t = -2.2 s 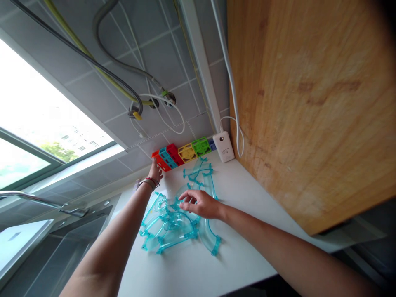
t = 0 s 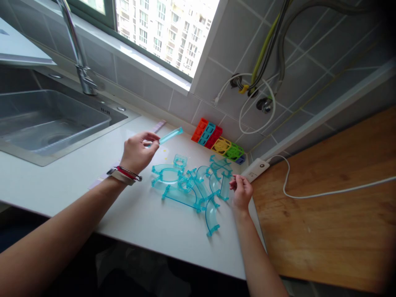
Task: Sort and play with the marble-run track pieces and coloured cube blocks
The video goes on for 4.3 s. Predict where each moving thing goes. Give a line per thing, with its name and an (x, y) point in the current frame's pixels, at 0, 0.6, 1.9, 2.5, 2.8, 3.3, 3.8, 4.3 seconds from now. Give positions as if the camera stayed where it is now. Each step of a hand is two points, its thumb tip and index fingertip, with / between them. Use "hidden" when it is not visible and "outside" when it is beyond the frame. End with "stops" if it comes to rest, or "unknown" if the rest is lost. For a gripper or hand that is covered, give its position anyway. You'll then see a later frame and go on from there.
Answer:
straight clear teal track piece: (167, 137) (193, 152) (198, 159) (201, 166) (206, 172) (203, 175) stops
straight clear teal track piece: (225, 187) (225, 187) (240, 180) (228, 177) (219, 177) (213, 177) stops
left hand: (162, 144)/(161, 141) (190, 164)/(196, 157) (196, 170)/(197, 167) (202, 182)/(199, 172) (206, 192)/(200, 178) (207, 198)/(198, 181) stops
right hand: (239, 176)/(233, 177) (240, 177)/(235, 178) (246, 179)/(239, 176) (232, 181)/(229, 170) (222, 186)/(221, 173) (215, 187)/(216, 175) (214, 188)/(213, 177) (214, 188)/(213, 177)

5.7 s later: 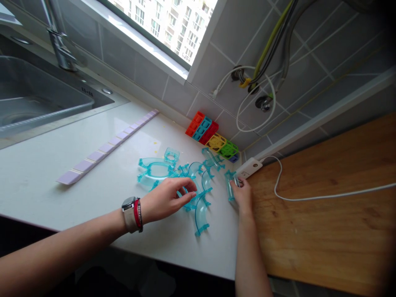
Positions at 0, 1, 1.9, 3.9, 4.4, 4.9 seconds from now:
wavy clear teal track piece: (206, 180) (206, 180) (208, 172) (241, 173) (253, 172) (265, 172)
wavy clear teal track piece: (213, 159) (213, 159) (213, 159) hidden hidden (218, 152)
left hand: (197, 194)/(196, 196) (193, 203)/(193, 203) (191, 203)/(190, 205) unknown
right hand: (231, 180)/(236, 178) (209, 180)/(213, 169) (213, 175)/(218, 168) (218, 172)/(223, 165) (229, 169)/(225, 164) (233, 172)/(234, 164)

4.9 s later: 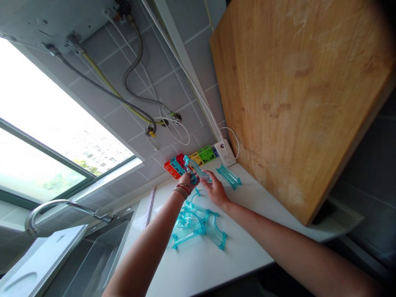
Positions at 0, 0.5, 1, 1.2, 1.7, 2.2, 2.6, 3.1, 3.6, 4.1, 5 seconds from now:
wavy clear teal track piece: (198, 170) (194, 172) (188, 180) (182, 188) (174, 203) (167, 209) (166, 211) (166, 212) (164, 214) (164, 215) (168, 213)
wavy clear teal track piece: (191, 175) (177, 189) (161, 202) (158, 209) (148, 214) (149, 216) (150, 218) (150, 219) (151, 219) stops
left hand: (190, 166)/(192, 167) (173, 184)/(183, 186) (169, 201)/(171, 197) (162, 207)/(169, 200) (154, 217)/(161, 206) (161, 219)/(162, 207) (166, 216)/(167, 207) (165, 216)/(167, 209) (157, 216)/(163, 209) (156, 218)/(163, 208) (161, 217)/(168, 206)
right hand: (203, 180)/(202, 171) (202, 176)/(197, 180) (193, 192)/(190, 188) (188, 203)/(187, 192) (187, 228)/(180, 202) (185, 237)/(177, 208) (186, 235)/(177, 208) (186, 231)/(177, 208) (183, 223)/(178, 203) (183, 223)/(178, 208) (181, 227)/(178, 216)

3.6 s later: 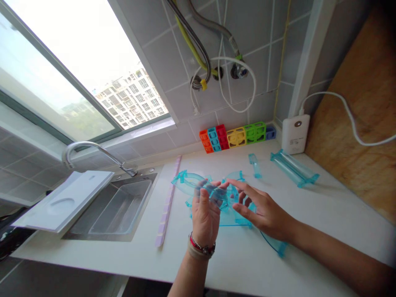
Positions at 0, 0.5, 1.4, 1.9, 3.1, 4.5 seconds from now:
wavy clear teal track piece: (207, 188) (208, 189) (213, 188) (215, 182) (228, 173) (241, 183)
wavy clear teal track piece: (199, 191) (200, 191) (205, 190) (205, 189) (206, 189) (233, 211)
left hand: (202, 189)/(207, 181) (203, 191)/(208, 181) (211, 192)/(215, 181) (210, 189)/(213, 180) (208, 187)/(218, 180) (230, 194)/(249, 194)
right hand: (235, 206)/(228, 180) (237, 207)/(230, 187) (233, 211)/(225, 195) (240, 191)/(237, 180) (254, 171)/(251, 164) (249, 179)/(240, 168)

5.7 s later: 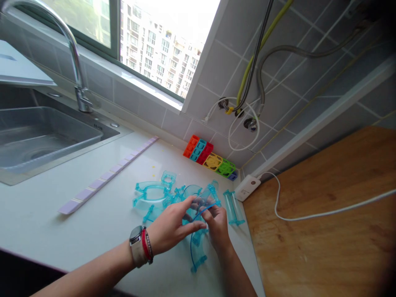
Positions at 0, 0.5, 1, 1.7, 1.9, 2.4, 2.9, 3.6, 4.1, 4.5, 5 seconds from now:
wavy clear teal track piece: (207, 205) (210, 203) (207, 200) (205, 202) (205, 202) (202, 202) (206, 203) (203, 202) (217, 207) (248, 296) outside
wavy clear teal track piece: (191, 211) (191, 197) (196, 198) (199, 202) (199, 202) (199, 202) (204, 203) (201, 201) (215, 207) (245, 295) (248, 295)
left hand: (205, 223)/(205, 204) (199, 202)/(198, 194) (201, 208)/(200, 198) (201, 211)/(200, 202) (201, 213)/(200, 201) (203, 219)/(200, 201) (201, 214)/(204, 202) (198, 211)/(202, 203) (200, 220)/(204, 218) outside/(207, 288) (152, 288)/(167, 246)
right hand: (200, 207)/(196, 201) (206, 199)/(206, 192) (203, 205)/(199, 197) (198, 209)/(193, 201) (198, 210)/(192, 202) (194, 213)/(190, 206) (203, 210)/(197, 205) (204, 205)/(199, 204) (228, 199)/(223, 200) (257, 278)/(256, 272) (246, 252)/(248, 262)

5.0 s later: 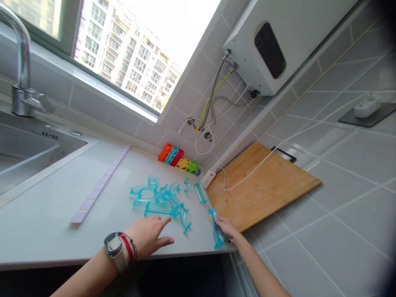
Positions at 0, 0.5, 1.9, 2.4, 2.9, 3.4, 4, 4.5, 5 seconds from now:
wavy clear teal track piece: (217, 229) (211, 220) (203, 212) (202, 215) (201, 218) (200, 221) stops
wavy clear teal track piece: (216, 229) (210, 220) (202, 212) (202, 215) (201, 218) (200, 222) stops
curved clear teal track piece: (174, 188) (174, 188) (174, 188) (174, 188) (175, 188) (183, 182) (184, 183) (182, 185) (177, 198)
left hand: (173, 237)/(170, 221) (170, 227)/(164, 219) (166, 229)/(163, 216) (165, 229)/(164, 216) (167, 230)/(165, 217) (166, 228)/(165, 217) (169, 209)/(166, 207) (172, 196)/(171, 201) (170, 194)/(172, 202)
right hand: (212, 215)/(213, 221) (208, 210)/(209, 209) (205, 208)/(206, 202) (182, 195)/(181, 191) (182, 194)/(175, 193) (190, 186)/(185, 182) (193, 191)/(188, 182) (189, 197)/(185, 191) (175, 210)/(178, 207)

